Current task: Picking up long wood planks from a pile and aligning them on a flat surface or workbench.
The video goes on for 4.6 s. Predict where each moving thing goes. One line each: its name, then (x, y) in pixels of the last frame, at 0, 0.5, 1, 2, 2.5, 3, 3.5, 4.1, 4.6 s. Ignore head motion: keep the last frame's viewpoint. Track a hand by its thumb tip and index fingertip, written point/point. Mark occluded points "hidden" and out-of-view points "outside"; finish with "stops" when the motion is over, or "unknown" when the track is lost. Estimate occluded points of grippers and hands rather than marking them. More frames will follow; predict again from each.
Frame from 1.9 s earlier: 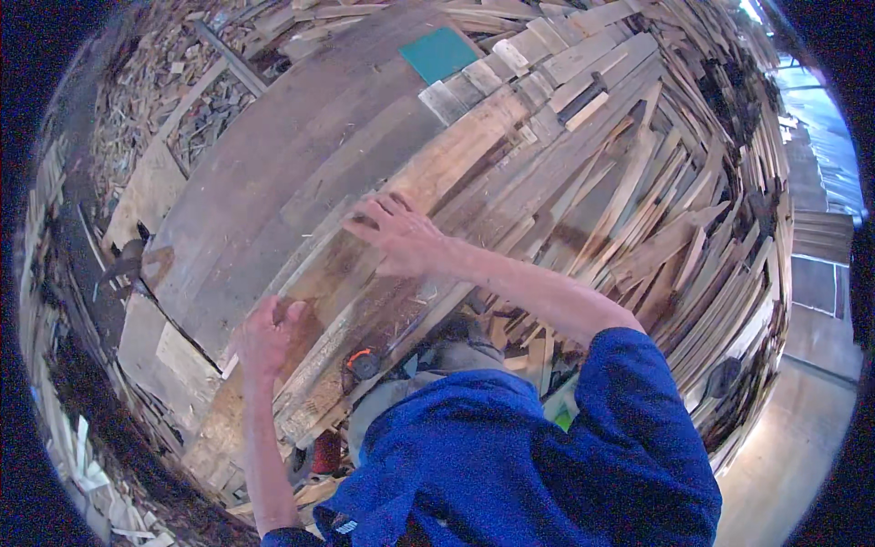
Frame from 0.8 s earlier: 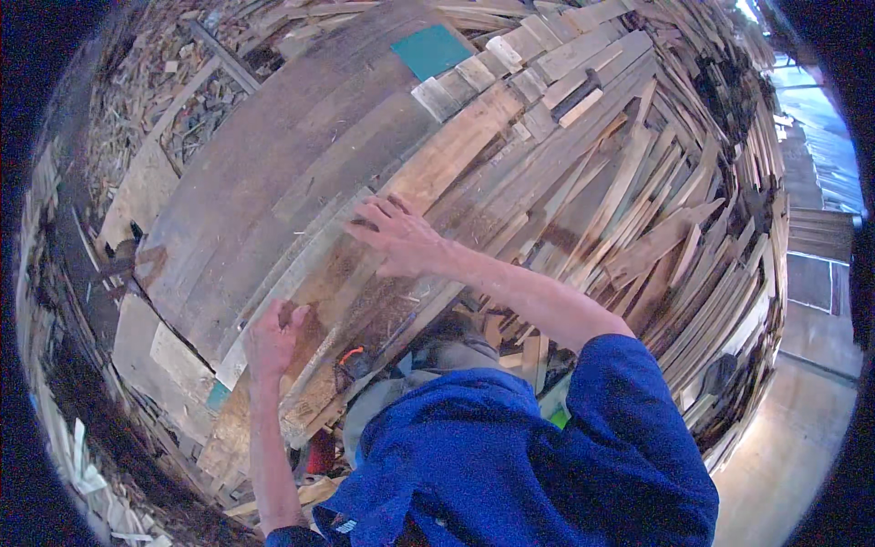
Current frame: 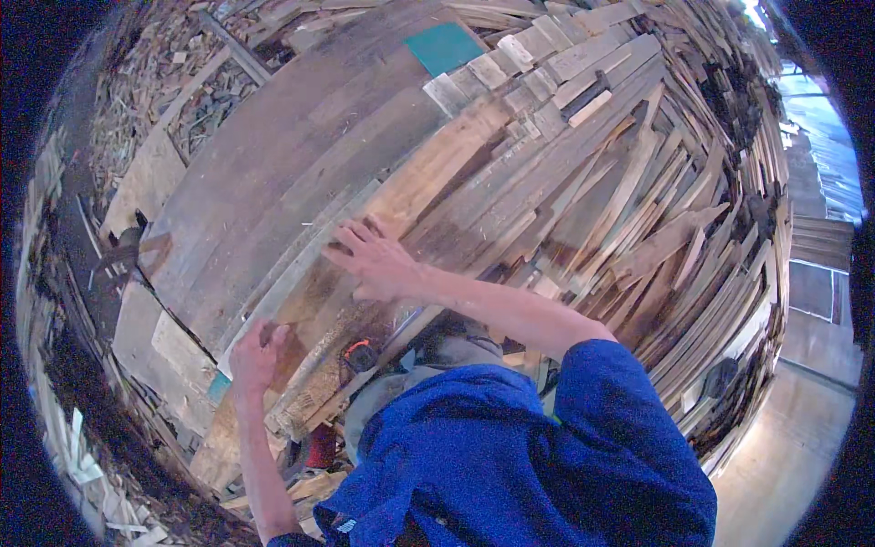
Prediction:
long light-brown wooden plank: (342, 263) (333, 261) (330, 257) (326, 264) (335, 232) (347, 227) (322, 252) (351, 222) (352, 203)
left hand: (283, 329)/(269, 326) (278, 318)/(264, 315) (295, 275)/(276, 265) (300, 277)/(273, 272) (272, 274)/(246, 269) (293, 255)/(266, 248) (297, 256)/(264, 257) (290, 259)/(260, 254) (274, 262)/(248, 259)
right hand: (358, 291)/(324, 248) (354, 280)/(322, 238) (353, 253)/(343, 216) (347, 245)/(335, 222) (341, 244)/(317, 212) (385, 218)/(366, 180) (391, 223)/(361, 184) (343, 210)/(353, 187) (327, 206)/(338, 187)

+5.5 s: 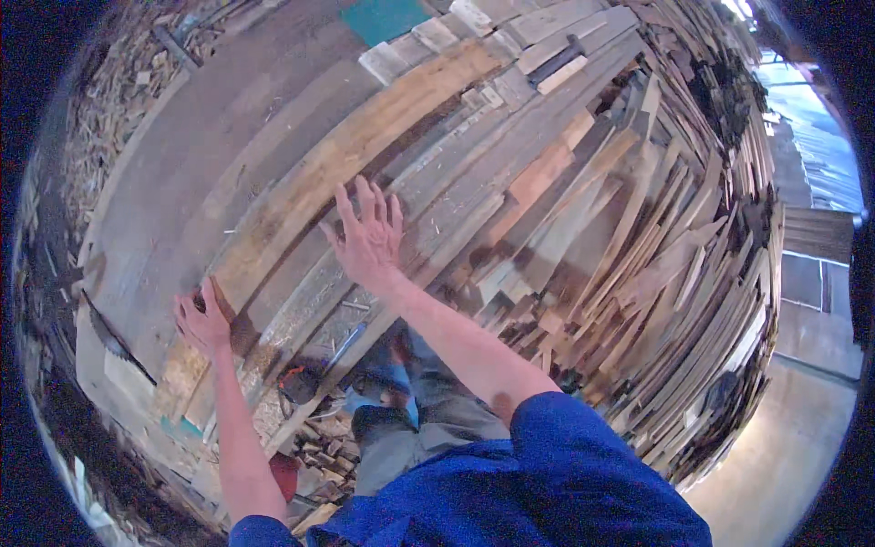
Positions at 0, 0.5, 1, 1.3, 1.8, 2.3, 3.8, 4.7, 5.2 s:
long light-brown wooden plank: (295, 205) (297, 205) (297, 210) (301, 215) (300, 217) (295, 220) (315, 206) (322, 202) (327, 199)
left hand: (205, 286)/(187, 287) (203, 284)/(190, 288) (207, 295)/(201, 302) (222, 294)/(211, 301) (221, 288)/(213, 301) (223, 278)/(203, 275) stops

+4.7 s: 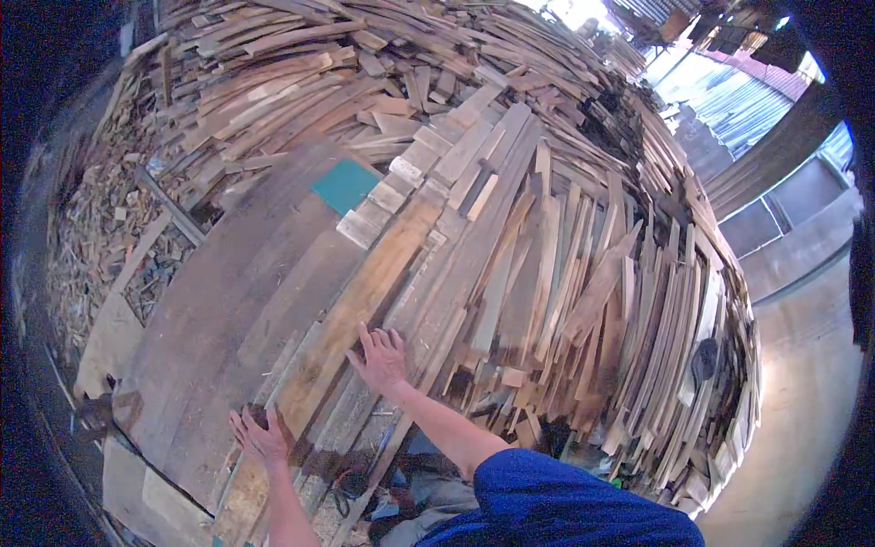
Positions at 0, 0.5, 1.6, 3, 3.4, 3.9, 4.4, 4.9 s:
long light-brown wooden plank: (335, 342) (335, 340) (334, 340) (333, 337) (317, 363) (312, 382) (315, 412) (317, 409)
left hand: (268, 411)/(241, 408) (269, 411)/(242, 408) (269, 411)/(243, 408) (270, 410)/(243, 406) (271, 410)/(244, 406) (267, 422)/(241, 424) (285, 424)/(258, 427) (285, 424)/(255, 427)

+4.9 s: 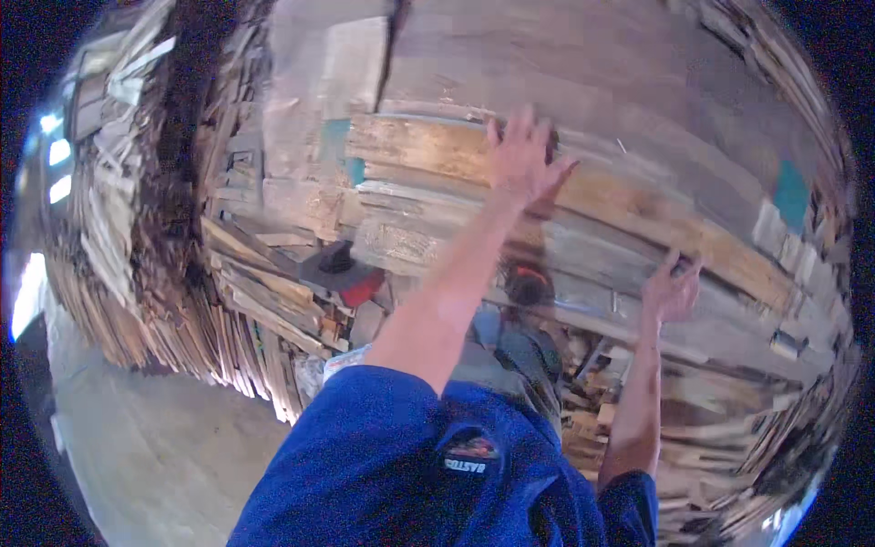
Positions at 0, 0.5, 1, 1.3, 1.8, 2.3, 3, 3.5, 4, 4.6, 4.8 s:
long light-brown wooden plank: (602, 196) (592, 159) (572, 124) (540, 137) (582, 178) (623, 190) (617, 185) (620, 189) (629, 201) (626, 196) (622, 192)
left hand: (574, 160)/(546, 121) (560, 137)/(535, 100) (548, 107)/(521, 71) (548, 110)/(526, 72) (578, 136)/(549, 103) (580, 147)/(548, 107) (588, 154)/(553, 111) (588, 154)/(553, 107) (590, 158)/(558, 106) (583, 155)/(551, 107) (581, 152)/(548, 104)
right hand: (675, 249)/(697, 251) (641, 321)/(653, 306) (555, 309)/(565, 302) (573, 283)/(583, 282) (565, 293)/(570, 291) (696, 288)/(709, 275) (697, 266)/(717, 255) (697, 266)/(719, 256) (698, 266)/(727, 260) (694, 264)/(723, 255) (693, 260)/(720, 250)

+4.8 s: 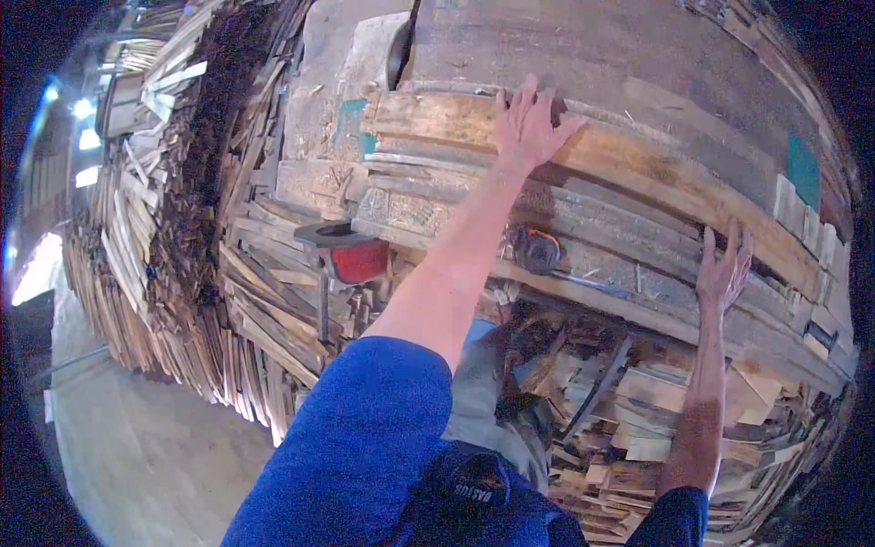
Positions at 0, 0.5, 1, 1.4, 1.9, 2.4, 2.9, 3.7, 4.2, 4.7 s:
long light-brown wooden plank: (629, 164) (630, 161) (612, 154) (588, 155) (603, 179) (630, 169) (640, 167) (634, 168) (635, 201) (681, 188)
left hand: (583, 123)/(549, 85) (579, 126)/(542, 91) (573, 114)/(544, 85) (372, 109)/(358, 114) (378, 139)/(369, 144) (384, 136)/(380, 137) (409, 144)/(420, 130) (450, 295)/(458, 272) (448, 300)/(448, 291) (441, 247)/(451, 237)
right hand: (712, 233)/(737, 219) (710, 223)/(737, 209) (670, 200)/(698, 192) (668, 197)/(695, 190) (667, 216)/(693, 207) (674, 209)/(702, 201) (671, 204)/(698, 197) (691, 177)/(707, 173) (700, 210)/(703, 199) (698, 278)/(677, 268)

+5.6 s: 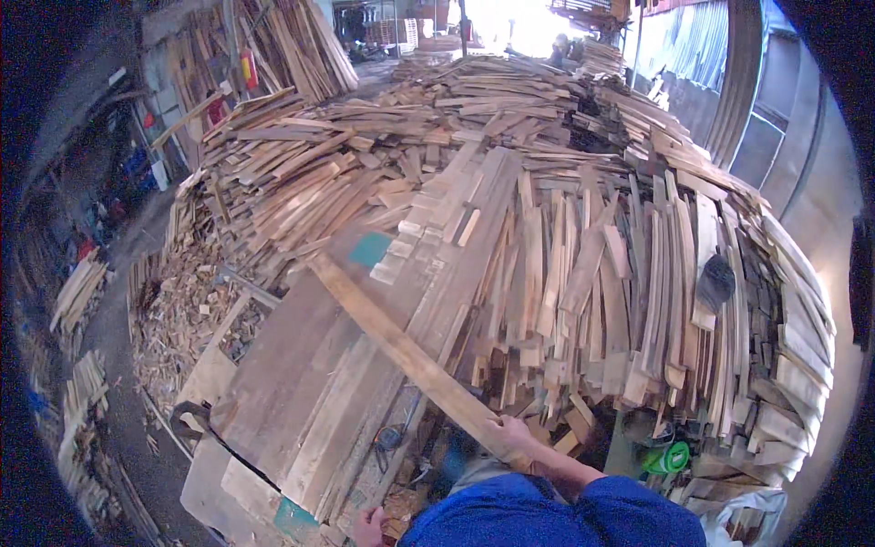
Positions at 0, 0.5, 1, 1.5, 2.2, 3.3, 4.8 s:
long light-brown wooden plank: (407, 356) (407, 357) (411, 359) (410, 360) (417, 371) (683, 152) hidden
left hand: (377, 510)/(373, 510) (346, 532)/(330, 526) (340, 533)/(335, 534) (339, 535)/(329, 536) (337, 532)/(332, 538) (340, 476)/(327, 479) outside
right hand: (486, 424)/(498, 424) (496, 432)/(505, 431) (496, 436)/(503, 437) (496, 437)/(507, 438) (492, 438)/(507, 440) (611, 137)/(613, 137) (329, 518)/(336, 507)

